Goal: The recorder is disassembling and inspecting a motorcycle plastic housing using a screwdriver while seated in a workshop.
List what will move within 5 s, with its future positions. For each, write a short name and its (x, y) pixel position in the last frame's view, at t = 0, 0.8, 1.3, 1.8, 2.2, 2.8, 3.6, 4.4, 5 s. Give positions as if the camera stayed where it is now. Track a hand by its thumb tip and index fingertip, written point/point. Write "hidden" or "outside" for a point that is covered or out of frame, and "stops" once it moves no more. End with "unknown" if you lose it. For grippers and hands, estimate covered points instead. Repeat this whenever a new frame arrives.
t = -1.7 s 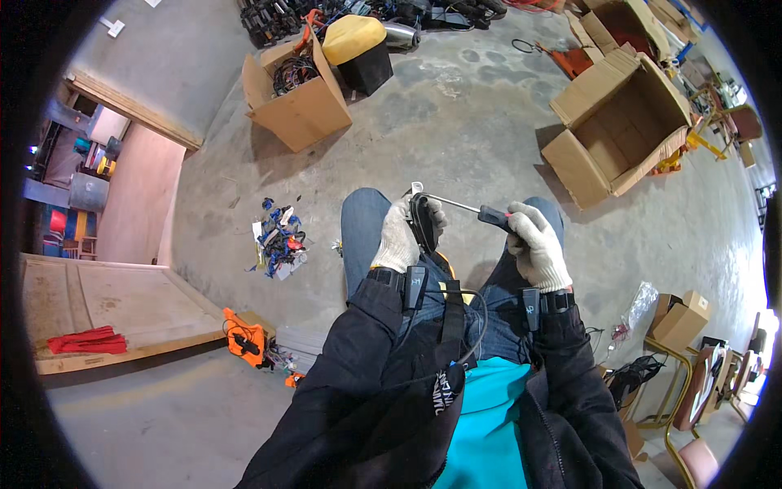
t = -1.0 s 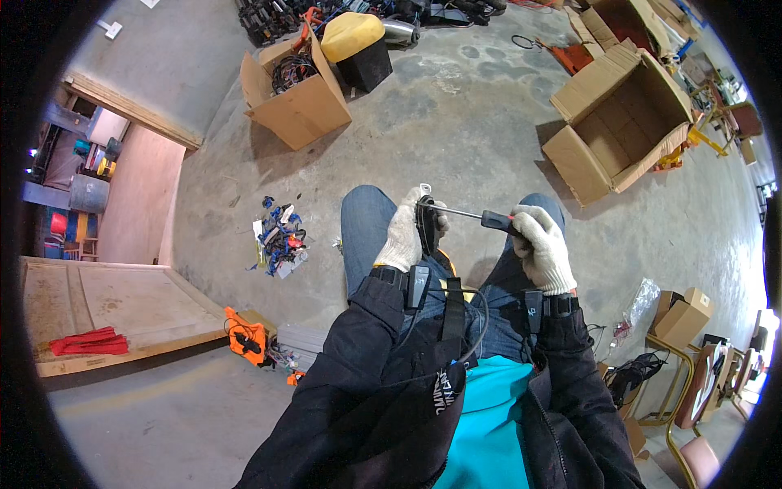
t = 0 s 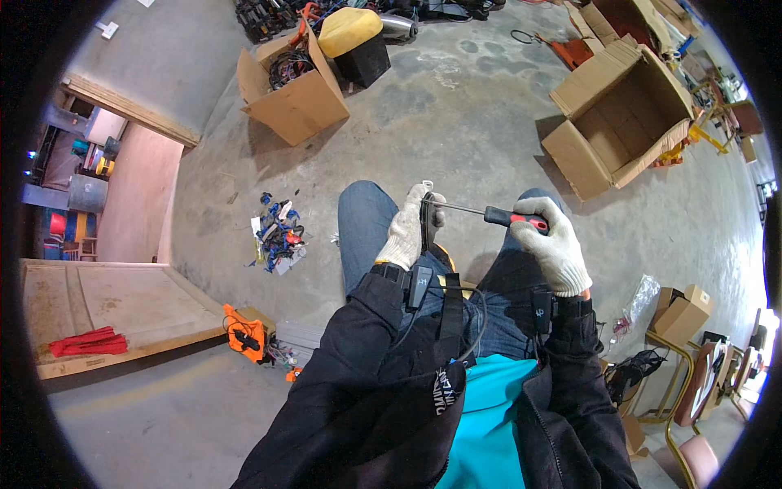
right hand: (517, 225)/(518, 212) (531, 207)/(527, 199) (535, 213)/(530, 197) (544, 205)/(542, 186) (540, 206)/(531, 201) (541, 205)/(528, 205) (540, 210)/(531, 205) stops

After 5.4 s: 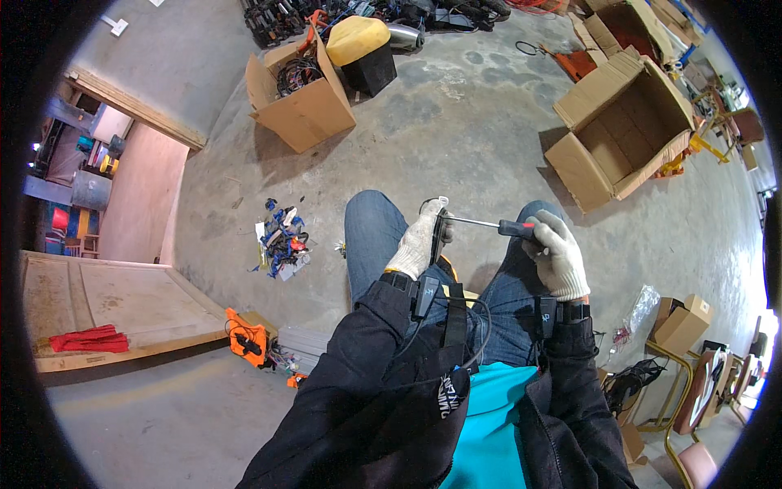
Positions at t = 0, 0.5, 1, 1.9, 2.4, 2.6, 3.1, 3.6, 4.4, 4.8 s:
black plastic housing with metal tabs: (439, 233) (440, 233) (444, 232) (446, 245) (445, 243) (447, 249) (447, 239) (446, 241) (440, 235) (440, 229)
screwdriver with black and red handle: (503, 227) (505, 227) (526, 201) (462, 222) (457, 220) (462, 226) (480, 210) (462, 221) (475, 215) (492, 215)
left hand: (440, 199)/(451, 219) (442, 198)/(452, 219) (445, 198)/(455, 216) (453, 212)/(464, 224) (445, 215)/(456, 232) (449, 216)/(459, 237) (449, 206)/(462, 222) (448, 212)/(454, 229) (427, 193)/(447, 226) (419, 194)/(445, 214)
right hand: (543, 221)/(536, 214) (543, 221)/(534, 215) (558, 215)/(540, 215) (454, 228)/(465, 217) (456, 231)/(462, 220) (458, 233)/(465, 223) (461, 225)/(463, 217) (458, 230)/(465, 219) (464, 227)/(470, 220) (480, 229)/(481, 235)

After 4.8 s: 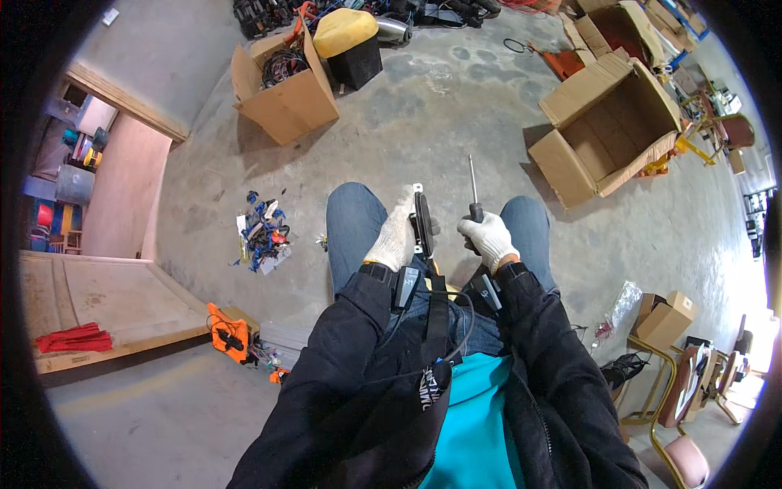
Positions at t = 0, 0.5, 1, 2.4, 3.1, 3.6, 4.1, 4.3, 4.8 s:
screwdriver with black and red handle: (475, 209) (480, 207) (481, 205) (474, 181) (469, 219) (469, 221) (474, 220) (471, 218) (462, 213)
right hand: (462, 223)/(464, 228) (464, 220)/(466, 221) (465, 216)/(468, 220) (493, 198)/(491, 188) (498, 223)/(491, 216) (498, 222)/(490, 217) (511, 204)/(505, 207) (505, 206)/(504, 206) (493, 202)/(495, 203)

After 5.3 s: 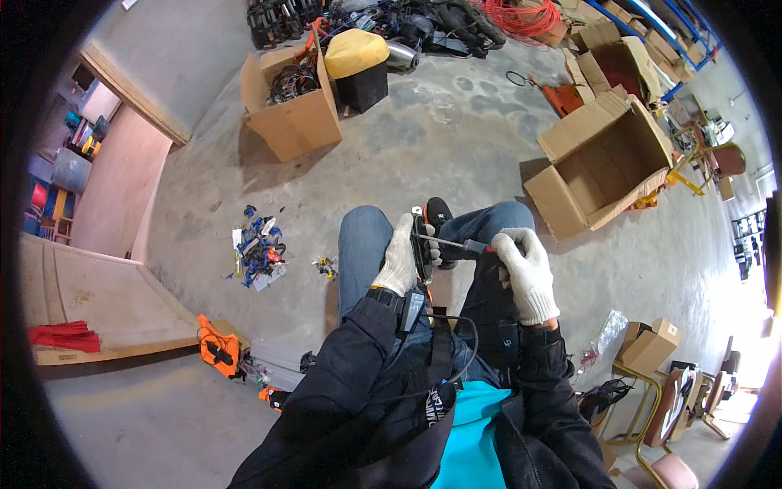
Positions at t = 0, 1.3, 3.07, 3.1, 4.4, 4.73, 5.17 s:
black plastic housing with metal tabs: (420, 246) (419, 249) (421, 263) (422, 264) (422, 261) (422, 260) (429, 263)
screwdriver with black and red handle: (470, 246) (476, 249) (479, 252) (479, 252) (477, 253) (476, 253) (486, 253)
left hand: (405, 214)/(430, 231) (407, 220)/(428, 235) (422, 226)/(430, 250) (422, 226)/(430, 251) (420, 224)/(428, 252) (420, 224)/(429, 252) (428, 225)/(431, 253)

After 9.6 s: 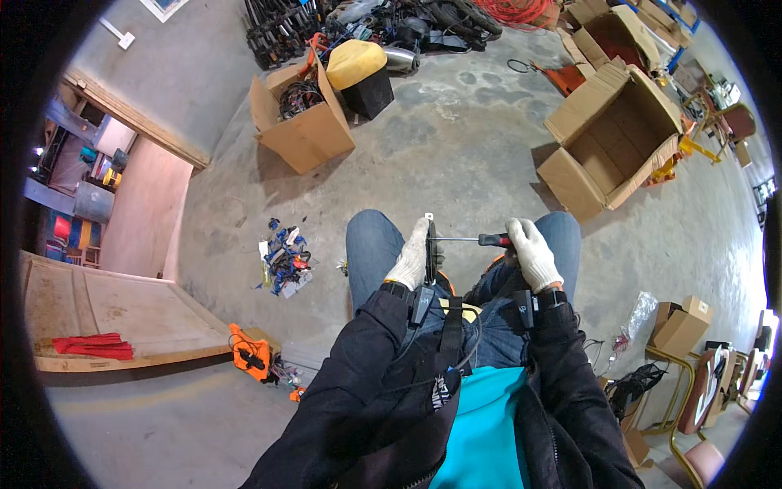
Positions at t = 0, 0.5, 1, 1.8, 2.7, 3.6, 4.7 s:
black plastic housing with metal tabs: (431, 251) (433, 249) (433, 249) (438, 250) (460, 267) (461, 272) (463, 277)
screwdriver with black and red handle: (484, 240) (487, 237) (487, 238) (508, 207) (479, 245) stops
left hand: (423, 218)/(440, 236) (424, 216)/(441, 236) (424, 217)/(441, 235) (424, 215)/(446, 237) (458, 231)/(468, 259) (462, 231)/(468, 267) (468, 241)/(469, 269)
right hand: (514, 225)/(512, 225) (519, 223)/(516, 223) (517, 224)/(512, 221) (526, 223)/(515, 219) (468, 255)/(475, 248) stops

